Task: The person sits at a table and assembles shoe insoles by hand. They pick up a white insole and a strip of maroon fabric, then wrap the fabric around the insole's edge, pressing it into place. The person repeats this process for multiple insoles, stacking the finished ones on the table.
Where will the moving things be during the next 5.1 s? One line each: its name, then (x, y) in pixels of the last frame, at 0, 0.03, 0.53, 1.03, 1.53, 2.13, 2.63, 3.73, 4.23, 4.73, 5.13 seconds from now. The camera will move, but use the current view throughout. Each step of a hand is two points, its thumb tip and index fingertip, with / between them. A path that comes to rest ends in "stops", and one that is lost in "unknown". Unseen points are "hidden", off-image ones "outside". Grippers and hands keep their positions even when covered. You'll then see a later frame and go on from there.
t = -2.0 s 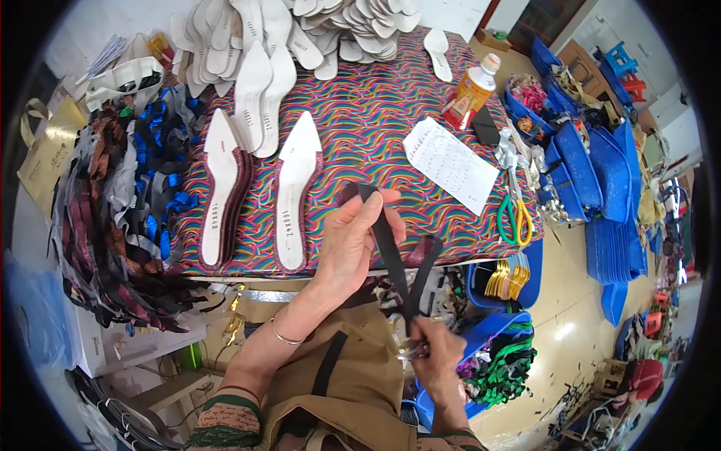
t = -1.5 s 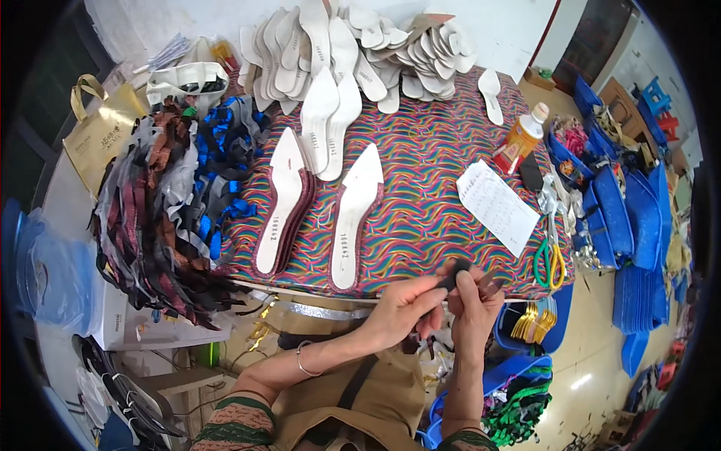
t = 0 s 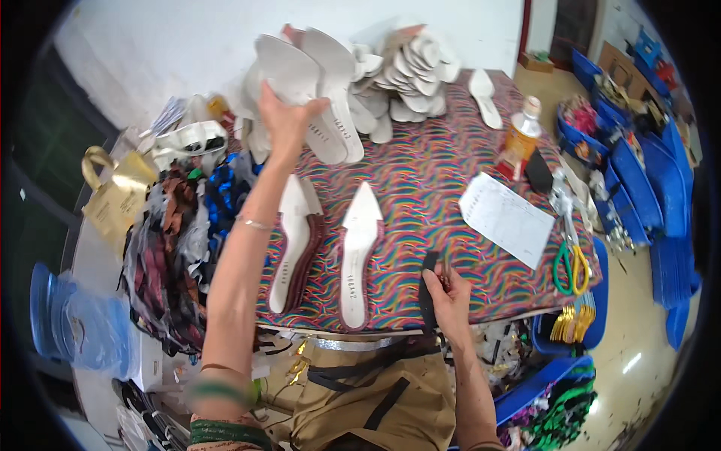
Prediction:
maroon fabric strip with black backing: (428, 291) (429, 292) (463, 301) (455, 304) (465, 284) (458, 288) (506, 311) (427, 317) (426, 327) (422, 313) (419, 324)
white pointed insole: (300, 96) (308, 96) (446, 220) (448, 218) (448, 218) (407, 174) (393, 326) (386, 336) (388, 336) (392, 321) (391, 322)
white pointed insole: (337, 96) (345, 95) (467, 243) (466, 235) stops
small bunch of white insoles: (321, 85) (329, 86) (451, 223) (444, 216) stops
stack of maroon-edged insoles: (295, 242) (295, 242) (295, 242) (289, 228) (283, 231) stops
small metal thread snips: (446, 274) (448, 277) (501, 287) (490, 284) (490, 258) (514, 296) (535, 335) (460, 328) (464, 329) (441, 349) (423, 362)
left hand: (330, 108)/(289, 78) (338, 105)/(300, 72) (448, 225)/(429, 180) (303, 260)/(287, 221) (420, 224)/(394, 181) (413, 202)/(417, 162) (400, 316)/(406, 308) (391, 325)/(396, 323) (396, 327)/(401, 318) (399, 309)/(404, 300) (396, 312)/(406, 303)
right hand: (428, 273)/(431, 282) (430, 272)/(432, 281) (482, 275)/(478, 279) (469, 274)/(469, 279) (477, 248)/(472, 252) (467, 259)/(466, 252) (503, 326)/(508, 316) (429, 325)/(433, 310) (431, 330)/(432, 317) (428, 318)/(426, 309) (408, 351)/(406, 344)

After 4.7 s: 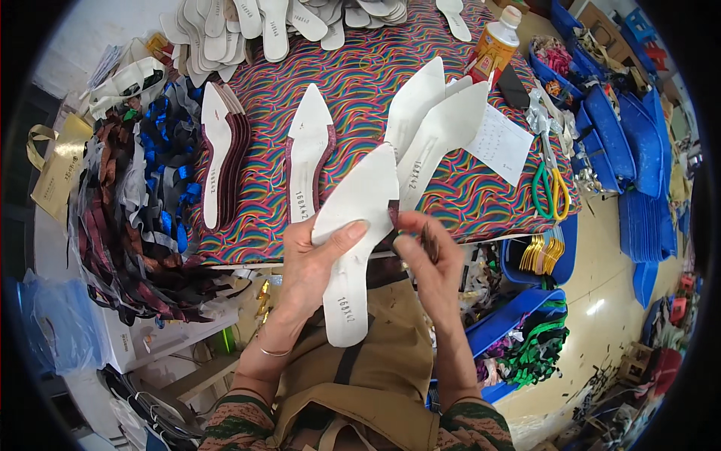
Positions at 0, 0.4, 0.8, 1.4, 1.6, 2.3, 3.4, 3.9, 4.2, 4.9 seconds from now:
maroon fabric strip with black backing: (390, 231) (387, 244) (412, 251) (413, 236) (396, 243) (391, 261) (356, 234) (349, 267) (368, 268) (364, 250)
white pointed insole: (354, 242) (353, 244) (389, 242) (392, 217) (383, 210) (372, 246) (324, 213) (272, 211) (279, 223) (296, 235)
small metal thread snips: (415, 275) (395, 293) hidden hidden hidden (431, 248) hidden (389, 331) (408, 307) (441, 284)
left hand: (361, 225)/(366, 216) (358, 229)/(368, 219) (395, 229)/(397, 215) (377, 221)/(403, 227) (369, 229)/(385, 253) (387, 275)/(394, 257) (359, 240)/(364, 225) (282, 195)/(298, 197) (286, 202)/(303, 212) (362, 325)/(369, 302)
right hand: (397, 237)/(394, 226) (376, 280)/(373, 271) (405, 271)/(397, 276) (416, 262)/(417, 259) (402, 292)/(397, 278) (397, 248)/(392, 248) (370, 263)/(370, 245) (385, 312)/(379, 289) (372, 294)/(378, 281) (402, 275)/(400, 263)

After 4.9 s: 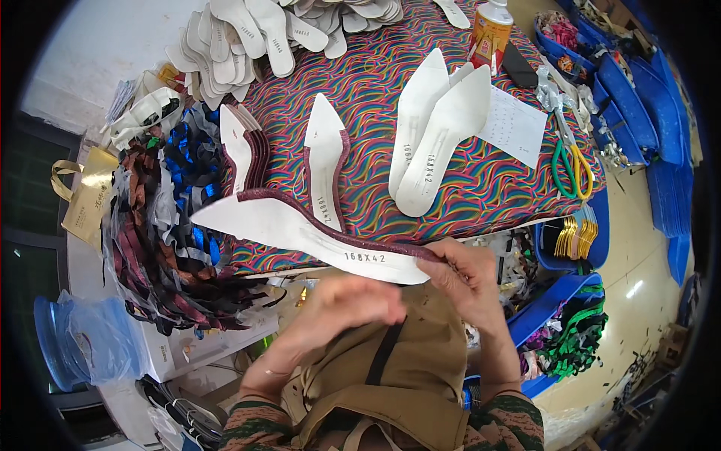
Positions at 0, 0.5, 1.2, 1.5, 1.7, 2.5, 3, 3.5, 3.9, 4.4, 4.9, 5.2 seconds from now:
maroon fabric strip with black backing: (383, 246) (375, 283) (405, 278) (382, 270) (368, 254) (394, 272) (395, 256) (401, 263) (383, 243) (375, 247) (370, 265) (392, 269)
white pointed insole: (315, 237) (292, 259) (352, 294) (344, 304) (355, 300) (365, 279) (327, 252) (310, 247) (323, 251) (274, 241) (288, 245) (290, 239)
small metal thread snips: (462, 274) (483, 261) (511, 243) (482, 283) (430, 293) (431, 288) (448, 270) (474, 272) (431, 258) (426, 263) (420, 267) (459, 293)
left hand: (385, 320)/(392, 297) (332, 294)/(346, 263) (363, 310)/(368, 288) (367, 294)/(377, 284) (367, 268)/(383, 248) (350, 225)/(369, 215) (339, 218)/(357, 214) (302, 198)/(319, 204) (314, 197)/(325, 204) (252, 193)/(265, 198) (294, 213)/(304, 211) (299, 206)/(306, 204)
right hand: (422, 267)/(419, 256) (442, 276)/(433, 263) (468, 263)/(473, 253) (426, 290)/(430, 280) (385, 293)/(390, 287) (398, 284)/(402, 282) (410, 275)/(405, 255) (445, 282)/(436, 278) (395, 262)/(399, 226) (578, 244)/(577, 244) (387, 276)/(384, 264) (424, 297)/(425, 292)

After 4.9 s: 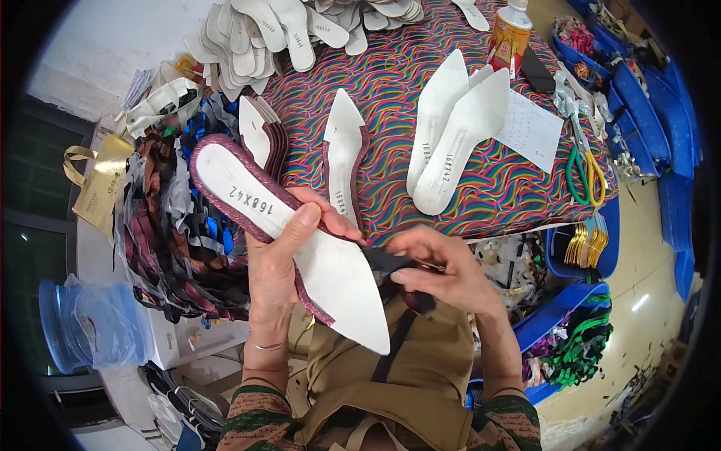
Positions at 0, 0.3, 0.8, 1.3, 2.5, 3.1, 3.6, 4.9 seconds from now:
maroon fabric strip with black backing: (385, 262) (406, 267) (423, 205) (421, 196) (420, 204) stops
white pointed insole: (304, 239) (306, 233) (330, 223) (322, 222) (336, 244) (365, 246) (390, 258) (393, 255)
small metal thread snips: (434, 266) (471, 293) (649, 178) (388, 231) (432, 294) (444, 256) (453, 221) (458, 189)
left hand: (312, 207)/(321, 205) (316, 200)/(324, 198) (311, 180)/(320, 181) (315, 169)/(325, 165) (355, 224)/(366, 209) (393, 243)/(405, 231) (418, 268)/(426, 247) (364, 218)/(435, 238)
right hand: (401, 273)/(398, 262) (436, 296)/(436, 291) (620, 178)/(617, 180) (402, 228)/(388, 230) (419, 269)/(420, 266) (409, 264)/(406, 255) (415, 229)/(423, 230) (421, 192)/(423, 205)

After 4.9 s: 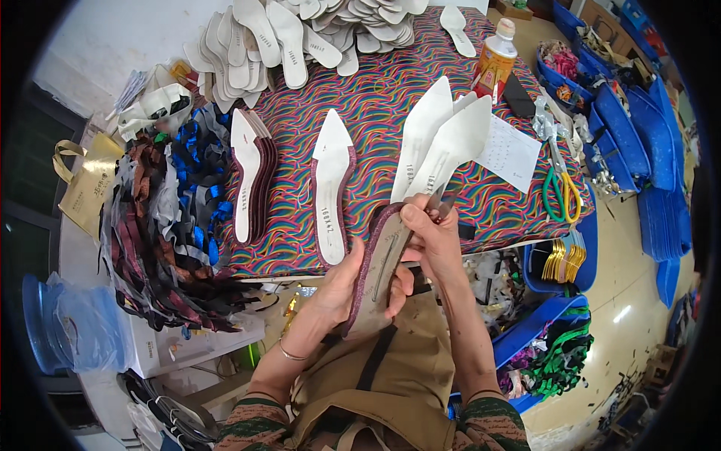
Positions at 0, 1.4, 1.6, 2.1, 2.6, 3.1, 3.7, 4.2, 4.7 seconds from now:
maroon fabric strip with black backing: (465, 230) (398, 217) (392, 211) (412, 216) stops
long maroon fabric strip: hidden (343, 317) (343, 317) (381, 296) (387, 326) (399, 322) (410, 307) (349, 344) (353, 318)
white pointed insole: (377, 268) (320, 174) stops
small metal thread snips: (439, 207) (439, 244) (410, 237) (430, 260) (443, 275) (451, 285) (506, 270) hidden hidden
left hand: (352, 233)/(417, 254) (312, 202)/(302, 181) (317, 209)/(299, 185) (369, 317)/(370, 311) (354, 356)/(359, 348) (343, 366)/(352, 360) (339, 363)/(343, 357) (329, 356)/(332, 348) (280, 331)/(283, 329)
right hand: (406, 210)/(407, 222) (424, 237)/(424, 223) (421, 238)/(417, 219) (461, 269)/(463, 265) (431, 270)/(430, 264) (451, 290)/(450, 285) (499, 278)/(500, 273) (359, 345)/(351, 330) (492, 288)/(492, 286)

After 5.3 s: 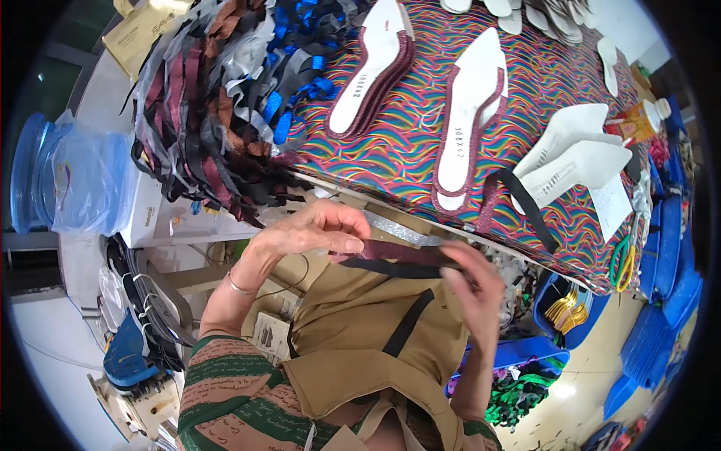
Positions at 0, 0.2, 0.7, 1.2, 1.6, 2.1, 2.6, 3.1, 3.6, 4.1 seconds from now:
maroon fabric strip with black backing: (522, 201) (522, 201) (522, 201) (522, 201) (522, 201) (522, 201) (514, 196) (476, 284) hidden hidden
long maroon fabric strip: (400, 254) (382, 253) (398, 254) (371, 232) (425, 255) (448, 261) (520, 248) (516, 319) (570, 257) (595, 272)
white pointed insole: (572, 170) (572, 170) (572, 170) (572, 170) (572, 170) (572, 170) (572, 170) (580, 169) (575, 166) (610, 228)
small metal thread snips: hidden (419, 243) (483, 266) (455, 292) (431, 313) (489, 275) (544, 262) (535, 329) (601, 263) (612, 295)
left hand: (360, 251)/(362, 248) (365, 253)/(361, 249) (346, 249)/(346, 249) (334, 226)/(353, 221) (426, 243)/(447, 233) (433, 268)/(447, 252) (516, 222)/(517, 216) (573, 181)/(567, 130) (568, 184)/(561, 147) (592, 239)/(595, 202)
right hand: (448, 271)/(451, 251) (398, 253)/(394, 246) (450, 258)/(450, 257) (520, 282)/(520, 280) (438, 286)/(431, 268) (451, 268)/(458, 260) (529, 242)/(537, 236) (522, 320)/(525, 317) (591, 244)/(589, 246) (600, 267)/(599, 265)

